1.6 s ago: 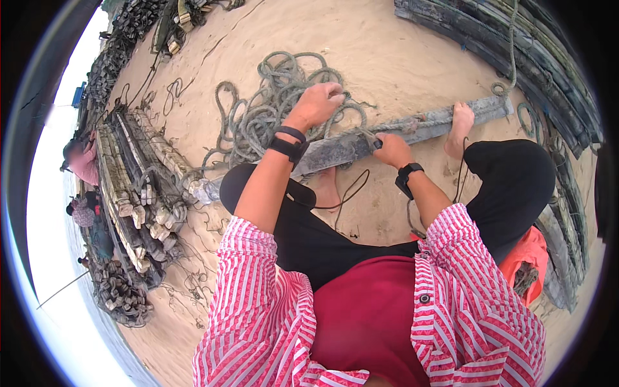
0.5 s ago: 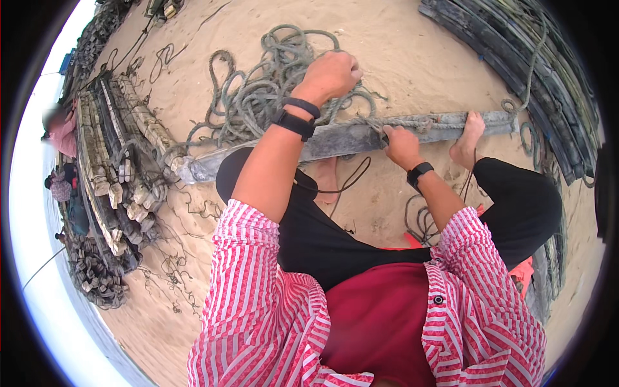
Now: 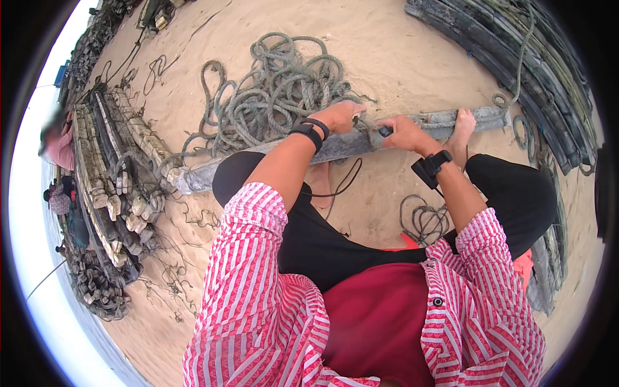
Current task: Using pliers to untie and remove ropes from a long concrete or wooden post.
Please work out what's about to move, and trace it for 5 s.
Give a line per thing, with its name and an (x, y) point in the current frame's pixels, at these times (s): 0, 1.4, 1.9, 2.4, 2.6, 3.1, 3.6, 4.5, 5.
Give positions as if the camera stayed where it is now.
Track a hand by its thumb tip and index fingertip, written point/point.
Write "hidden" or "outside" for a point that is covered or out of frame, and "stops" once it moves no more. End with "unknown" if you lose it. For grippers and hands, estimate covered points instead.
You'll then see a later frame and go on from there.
dark green-handled pliers: (381, 131) (389, 157) (387, 146) (391, 152) (396, 155) (391, 141) (375, 139) (372, 149) (371, 155)
thin gray lashing rope: (364, 125) (368, 128) (366, 126) (365, 124) (370, 128) (367, 128) (366, 133) (360, 131) (357, 137)
left hand: (348, 120)/(363, 112) (346, 95)/(339, 93) (358, 99)/(351, 97) (348, 100)/(349, 97) (352, 116)/(368, 112) (343, 129)/(349, 128) (341, 135)/(348, 134) (348, 105)/(336, 87) (343, 142)/(341, 121)
right hand: (384, 144)/(376, 131) (379, 149)/(378, 149) (391, 155)/(388, 139) (377, 149)/(375, 146) (385, 150)/(382, 147) (393, 154)/(389, 138) (386, 147)/(377, 136) (369, 161)/(375, 153) (368, 164)/(370, 157)

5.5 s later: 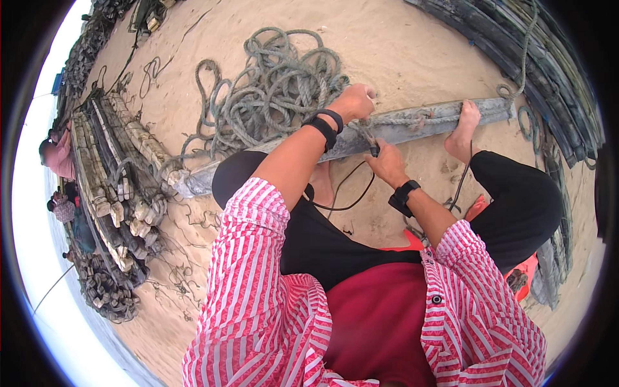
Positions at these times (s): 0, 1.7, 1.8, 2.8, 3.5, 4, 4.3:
dark green-handled pliers: (373, 148) (375, 140) (375, 140) (385, 138) (387, 142) stops
left hand: (368, 108)/(372, 98) (367, 113)/(362, 116) (366, 114)/(362, 117) (346, 110)/(341, 115) (343, 119)/(341, 120) (340, 120)/(342, 122) (343, 135)/(361, 135)
right hand: (367, 156)/(376, 146) (376, 150)/(381, 136) (376, 149)/(381, 136) (395, 143)/(389, 136) (397, 150)/(392, 141) stops

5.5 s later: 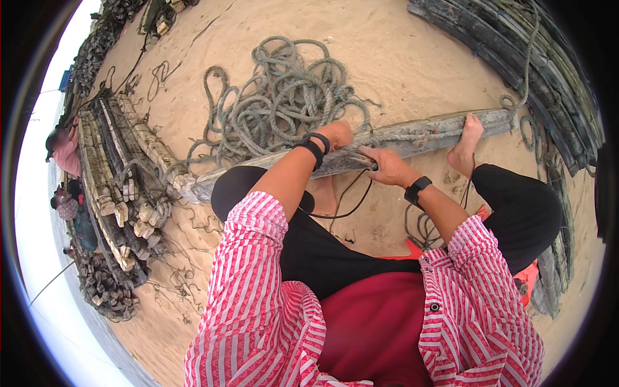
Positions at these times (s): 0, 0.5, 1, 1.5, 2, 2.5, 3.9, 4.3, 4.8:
dark green-handled pliers: (370, 164) (370, 171) (370, 187) (378, 149) (385, 179) (390, 178) (402, 168) (413, 177) (387, 173)
long weathered gray post: (350, 155) (350, 155) (350, 155) (350, 155) (350, 155) (350, 155) (344, 139) (344, 136) (347, 151)
thin gray lashing rope: (358, 150) (362, 151) (371, 150) (374, 131) (377, 149) (373, 149) (366, 130) (368, 143) (370, 148)
thick gray-green rope length: (401, 137) (401, 137) (401, 137) (401, 137) (401, 137) (401, 137) (402, 129) (389, 150) (393, 156)
left hand: (337, 142)/(332, 141) (354, 142)/(346, 137) (345, 134)/(344, 135) (361, 138)/(352, 136) (375, 134)/(362, 132) (366, 130)/(371, 139) (360, 112)/(362, 122) (360, 165)/(356, 162) (359, 131)/(359, 142)
right hand: (371, 173)/(362, 150) (368, 173)/(369, 167) (378, 189)/(381, 186) (377, 125)/(376, 136) (373, 160)/(384, 169) (393, 156)/(389, 162) (411, 179)/(410, 175) (404, 183)/(414, 174) (393, 182)/(394, 176)

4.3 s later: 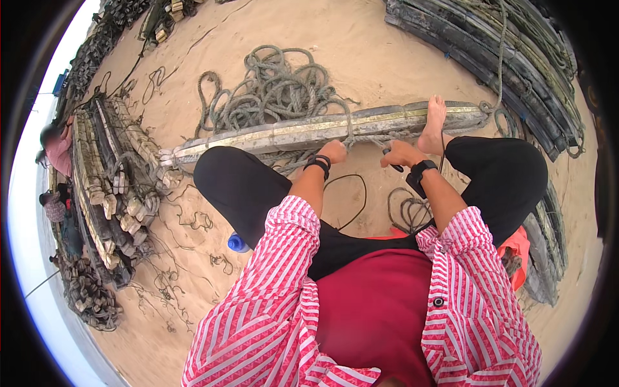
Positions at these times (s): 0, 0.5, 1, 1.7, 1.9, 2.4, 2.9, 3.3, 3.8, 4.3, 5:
dark green-handled pliers: (393, 162) (369, 162) (375, 159) (371, 161) (369, 163) (373, 164) (377, 164) (369, 165) (369, 172) (371, 165) (376, 169)
thin gray lashing rope: (350, 138) (351, 136) (355, 152) (360, 155) (355, 156) (354, 158) (355, 158) (357, 160) (358, 160) (356, 156) (361, 152)
thick gray-green rope length: (369, 139) (374, 145) (366, 152) (365, 152) (364, 153) (362, 163) (363, 164) (363, 163) (364, 161) (365, 156) (373, 146)
left hand: (343, 159)/(339, 157) (341, 121)/(341, 130) (373, 176)/(367, 175) (384, 197)/(380, 194) (367, 191)/(364, 190) (346, 168)/(341, 168) (352, 158)/(350, 165) (352, 161)/(349, 166) (354, 162)/(351, 164) (351, 163)/(350, 162) (355, 157)/(352, 155)
right hand: (385, 166)/(394, 159) (375, 168)/(376, 165) (380, 163)/(380, 156) (378, 170)/(376, 161) (376, 171)/(375, 162) (377, 174)/(376, 167) (382, 174)/(379, 166) (372, 171)/(375, 169) (359, 170)/(363, 174) (371, 175)/(376, 170) (369, 161)/(373, 164)

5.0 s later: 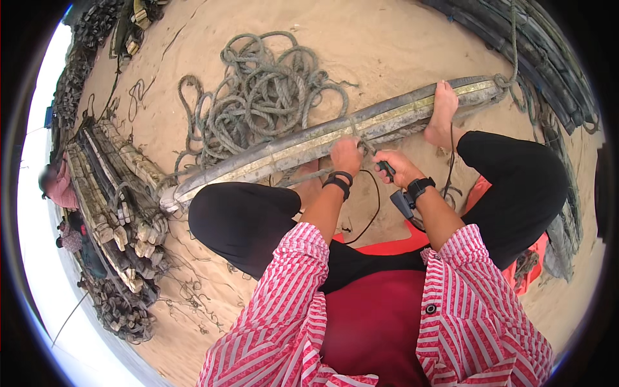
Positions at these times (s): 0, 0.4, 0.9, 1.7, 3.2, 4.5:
dark green-handled pliers: (383, 165) (382, 159) (372, 160) (377, 159) (440, 126) (360, 162)
thin gray lashing rope: (365, 145) (360, 146) (357, 142) (357, 145) (391, 144) (321, 133)
thick gray-green rope length: (377, 143) (380, 143) (380, 143) (380, 143) (401, 142) (361, 144)
left hand: (359, 149)/(356, 146) (347, 140)/(347, 141) (347, 115)/(348, 113) (351, 112)/(353, 122) (381, 138)/(381, 133) (271, 111)/(275, 104)
right hand: (374, 157)/(379, 159) (386, 170)/(385, 157) (375, 168)/(373, 155) (384, 167)/(382, 155) (440, 129)/(447, 127) (362, 174)/(367, 165)

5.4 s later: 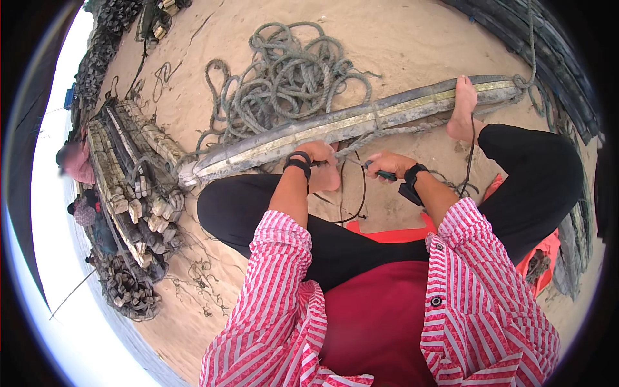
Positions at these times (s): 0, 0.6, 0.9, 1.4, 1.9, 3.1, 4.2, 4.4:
dark green-handled pliers: (380, 172) (436, 156) (448, 164) (448, 167) (440, 163) (378, 169) (439, 149) (441, 153)
thin gray lashing rope: (356, 154) (394, 138) (419, 141) (431, 148) (413, 133) (333, 141) (415, 128) (421, 130)
thick gray-green rope length: (379, 134) (385, 134) (403, 132) (419, 139) (401, 134) (378, 134) (403, 130) (409, 131)
left hand: (332, 165)/(332, 162) (335, 144)/(330, 139) (391, 135)/(391, 133) (412, 145)/(410, 140) (393, 107)/(391, 111) (326, 164)/(322, 169) (391, 132)/(395, 126) (398, 138)/(403, 129)
right hand: (368, 174)/(370, 172) (432, 153)/(437, 156) (444, 157)/(445, 163) (443, 160)/(445, 167) (433, 159)/(437, 164) (370, 174)/(369, 172) (437, 156)/(443, 150) (439, 162)/(444, 155)

